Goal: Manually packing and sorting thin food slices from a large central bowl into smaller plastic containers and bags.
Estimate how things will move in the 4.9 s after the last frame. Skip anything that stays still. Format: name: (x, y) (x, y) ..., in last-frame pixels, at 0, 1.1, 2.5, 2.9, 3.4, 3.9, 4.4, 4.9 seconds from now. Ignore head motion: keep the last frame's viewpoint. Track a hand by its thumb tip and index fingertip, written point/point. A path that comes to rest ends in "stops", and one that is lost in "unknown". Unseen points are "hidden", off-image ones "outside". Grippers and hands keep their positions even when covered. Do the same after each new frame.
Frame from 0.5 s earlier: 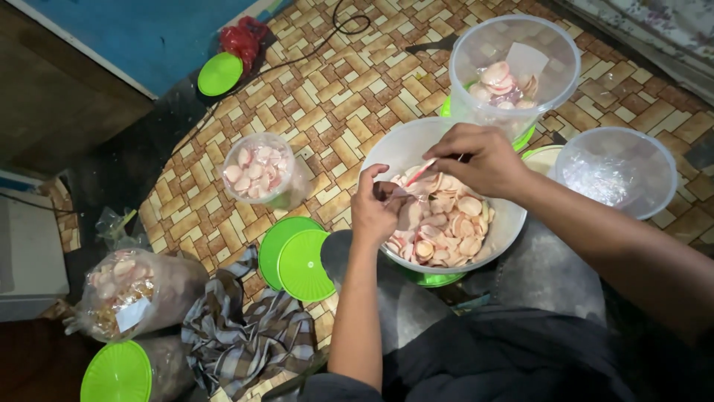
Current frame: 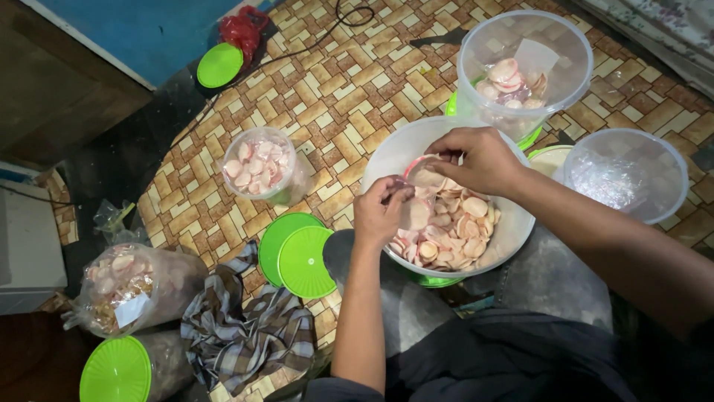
small clear plastic bag: (414, 207) (412, 206) (415, 215) (428, 208) (441, 209) (466, 238) (475, 233) (473, 223)
left hand: (409, 188)/(403, 182) (400, 180)/(404, 171) (407, 190)/(413, 189) (419, 201)/(405, 171) (419, 195)/(416, 189) (457, 217)/(453, 216) (455, 227)/(457, 213) (456, 213)/(457, 205)
right hand: (431, 165)/(430, 151) (415, 184)/(411, 167) (432, 200)/(423, 205) (443, 195)/(443, 191) (461, 187)/(458, 160) (470, 216)/(474, 206) (478, 210)/(478, 204) (486, 201)/(489, 193)

